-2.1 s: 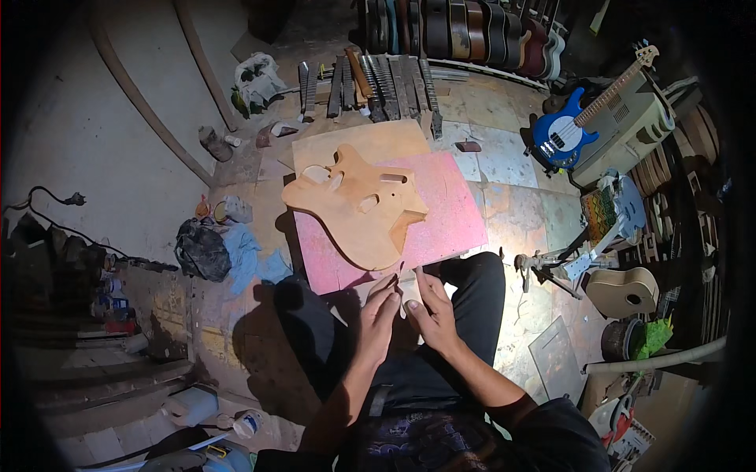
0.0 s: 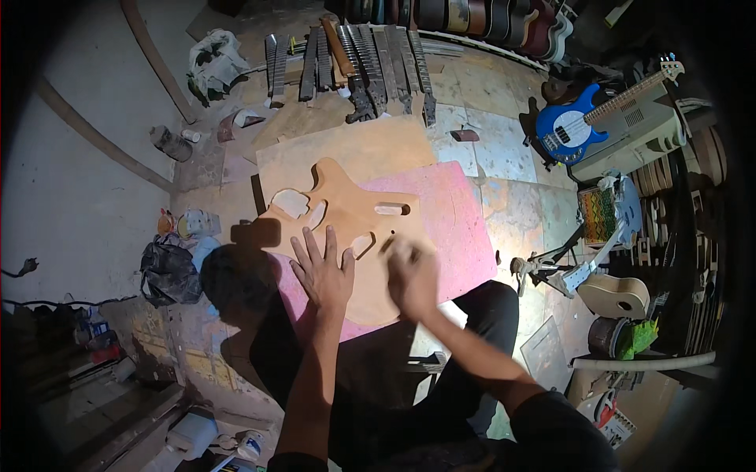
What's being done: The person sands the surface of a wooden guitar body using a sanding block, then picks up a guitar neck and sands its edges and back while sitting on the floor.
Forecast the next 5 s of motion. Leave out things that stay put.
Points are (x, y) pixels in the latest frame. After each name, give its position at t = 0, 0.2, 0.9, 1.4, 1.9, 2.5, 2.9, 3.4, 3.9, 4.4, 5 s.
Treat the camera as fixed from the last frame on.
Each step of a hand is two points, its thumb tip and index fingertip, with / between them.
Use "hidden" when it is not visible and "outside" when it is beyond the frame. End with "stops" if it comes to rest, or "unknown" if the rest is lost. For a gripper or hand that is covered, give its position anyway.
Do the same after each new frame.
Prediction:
unfinished wooden guitar body: (346, 236) (350, 235) (346, 236) (351, 235) (348, 236) (349, 234) (350, 234) (354, 234) (351, 233) (351, 235) (359, 256)
sanding block: (402, 251) (421, 227) (397, 244) (415, 217) (374, 264) (418, 209) (427, 211) (430, 245) (424, 226) (472, 262) (424, 295)
left hand: (353, 250)/(334, 226) (351, 252)/(333, 228) (347, 253)/(330, 228) (351, 251)/(334, 227) (338, 242)/(314, 222) (337, 239)/(317, 222) (354, 242)/(314, 224) (352, 244)/(319, 231) (351, 243)/(317, 222) (347, 248)/(322, 217) (362, 266)/(349, 224)
right hand: (399, 252)/(401, 254) (415, 237)/(416, 231) (393, 262)/(392, 245) (411, 228)/(414, 207) (374, 275)/(367, 257) (414, 223)/(416, 202) (420, 229)/(422, 204) (424, 260)/(426, 237) (418, 239)/(419, 216) (466, 269)/(480, 247) (420, 312)/(422, 291)

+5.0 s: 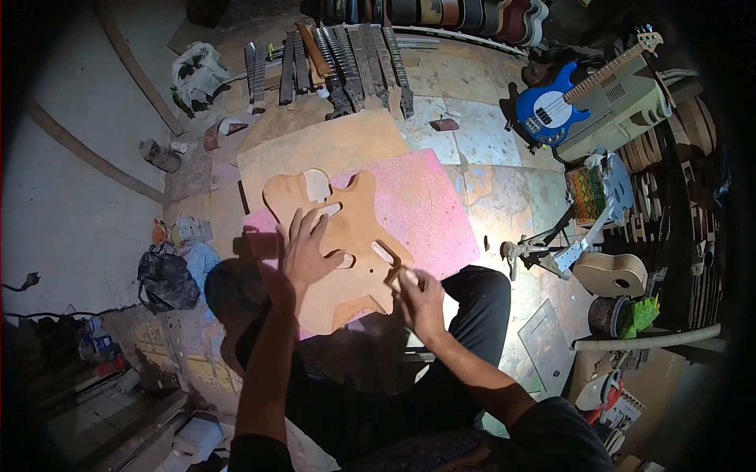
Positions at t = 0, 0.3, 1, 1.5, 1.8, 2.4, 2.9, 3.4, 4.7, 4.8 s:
unfinished wooden guitar body: (335, 245) (335, 246) (333, 243) (333, 246) (334, 245) (334, 239) (334, 240) (335, 245) (347, 269) (349, 279)
sanding block: (403, 280) (407, 240) (382, 226) (399, 246) (383, 228) (404, 247) (372, 211) (386, 228) (481, 296) (479, 296)
pink foam mat: (364, 235) (364, 235) (364, 235) (364, 235) (364, 235) (364, 235) (364, 235) (364, 235) (375, 256) (376, 261)
square plywood board: (337, 209) (337, 209) (337, 209) (337, 209) (337, 209) (337, 209) (337, 209) (337, 209) (352, 226) (353, 234)
left hand: (341, 256)/(326, 217) (352, 265)/(332, 227) (348, 257)/(334, 224) (349, 261)/(332, 226) (350, 259)/(333, 225) (350, 260)/(335, 224) (348, 257)/(334, 223) (347, 259)/(332, 226) (335, 319)/(354, 295) (335, 320)/(354, 294)
right hand: (401, 297)/(400, 276) (404, 255)/(405, 234) (385, 249)/(379, 226) (406, 262)/(393, 245) (390, 246)/(378, 229) (411, 264)/(396, 248) (385, 237)/(372, 218) (389, 248)/(380, 226) (497, 288)/(490, 274) (494, 288)/(487, 274)

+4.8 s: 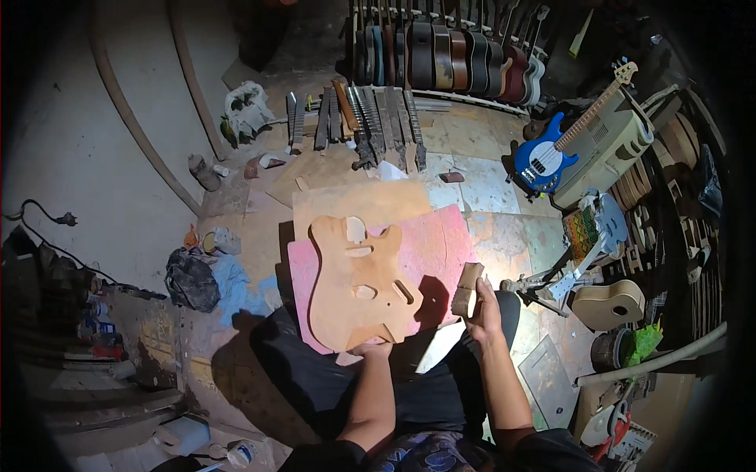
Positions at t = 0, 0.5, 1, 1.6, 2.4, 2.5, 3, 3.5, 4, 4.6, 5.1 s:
unfinished wooden guitar body: (359, 280) (357, 288) (350, 289) (350, 288) (352, 289) (353, 290) (354, 288) (359, 290) (342, 283) (341, 279) (359, 276)
sanding block: (467, 289) (468, 288) (450, 290) (465, 268) (425, 263) (402, 260) (385, 259) (471, 260) (455, 241) (461, 246) (436, 186)
pink foam mat: (383, 273) (376, 279) (369, 280) (372, 286) (369, 280) (369, 280) (369, 280) (378, 284) (370, 278) (372, 268) (369, 256)
square plywood board: (365, 250) (362, 260) (358, 261) (360, 265) (356, 256) (356, 256) (356, 256) (356, 256) (360, 258) (362, 259) (360, 253)
left hand: (343, 320)/(361, 303) (348, 313)/(365, 298) (375, 315)/(377, 315) (418, 327)/(412, 316) (340, 286)/(310, 264) (339, 280)/(312, 261) (336, 277)/(316, 258) (325, 275)/(306, 282) (278, 280)/(269, 282) (288, 291)/(280, 301) (316, 322)/(295, 326)
right hand: (479, 280)/(473, 272) (478, 280)/(473, 268) (461, 280)/(453, 270) (470, 258)/(468, 255) (421, 257)/(424, 252) (404, 266)/(409, 247) (386, 274)/(382, 257) (470, 251)/(471, 248) (456, 232)/(454, 228) (462, 239)/(462, 236) (432, 190)/(438, 176)

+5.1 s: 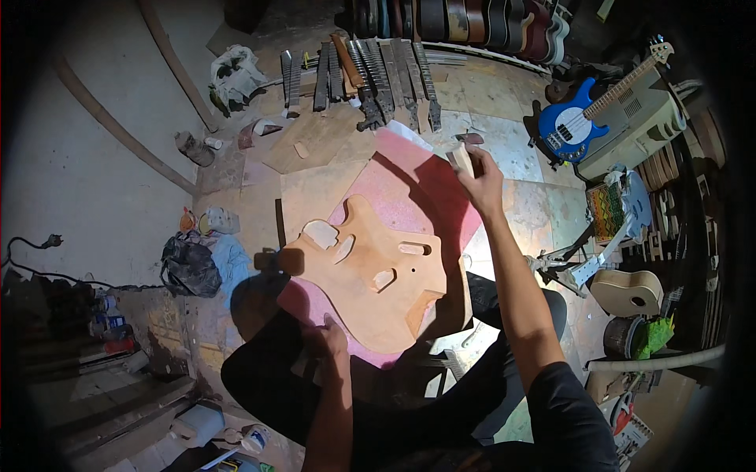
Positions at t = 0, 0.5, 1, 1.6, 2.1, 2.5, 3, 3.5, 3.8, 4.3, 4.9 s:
unfinished wooden guitar body: (369, 270) (372, 269) (384, 267) (382, 274) stops
sanding block: (462, 162) (433, 224) (454, 293) (426, 232) (426, 229) (430, 223) (431, 228) (412, 271) (425, 232) (406, 281) (395, 237)
left hand: (323, 314)/(301, 318) (337, 274)/(315, 285) (354, 242)/(341, 239) (352, 273)/(322, 261) (354, 275)/(328, 265) stops
right hand: (458, 167)/(464, 149) (430, 229)/(435, 214) (461, 282)/(456, 284) (426, 247)/(430, 220) (429, 244)/(426, 224) (432, 235)/(433, 214) (432, 238)/(435, 214) (407, 287)/(409, 261) (420, 248)/(424, 226) (405, 298)/(402, 275) (400, 258)/(397, 235)

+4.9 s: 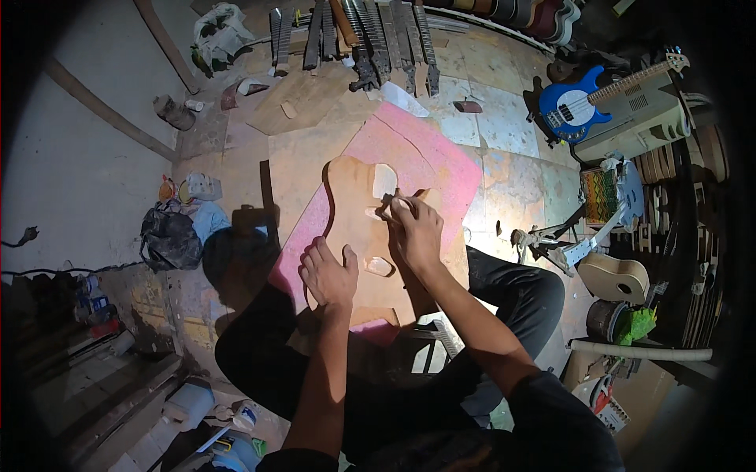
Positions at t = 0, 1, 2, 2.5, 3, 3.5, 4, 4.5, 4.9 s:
sanding block: (395, 208) (396, 246) (383, 251) (407, 268) (380, 234) (366, 216) (392, 257) (396, 293) (392, 289)
right hand: (398, 230)/(396, 206) (401, 263)/(390, 244) (396, 264)/(377, 252) (414, 277)/(394, 268) (394, 251)/(376, 238) (379, 231)/(364, 218) (402, 274)/(390, 256) (403, 308)/(397, 295) (399, 304)/(394, 287)

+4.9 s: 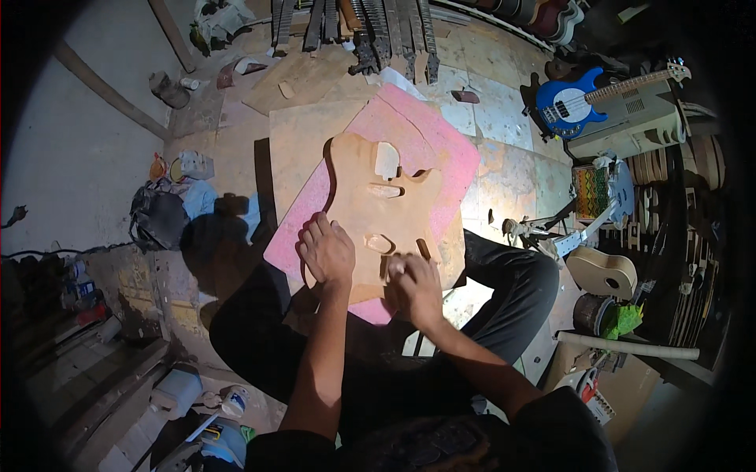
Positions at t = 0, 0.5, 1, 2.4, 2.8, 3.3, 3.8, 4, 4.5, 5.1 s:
sanding block: (393, 267) (421, 200) (439, 178) (406, 230) (412, 232) (372, 204) (368, 142) (369, 191) (372, 155) (360, 164)
right hand: (400, 282)/(396, 264) (422, 218)/(424, 197) (438, 199)/(443, 179) (404, 247)/(402, 227) (411, 247)/(405, 228) (379, 222)/(369, 202) (371, 155)/(370, 137) (371, 202)/(368, 181) (372, 171)/(369, 152) (364, 180)/(359, 161)

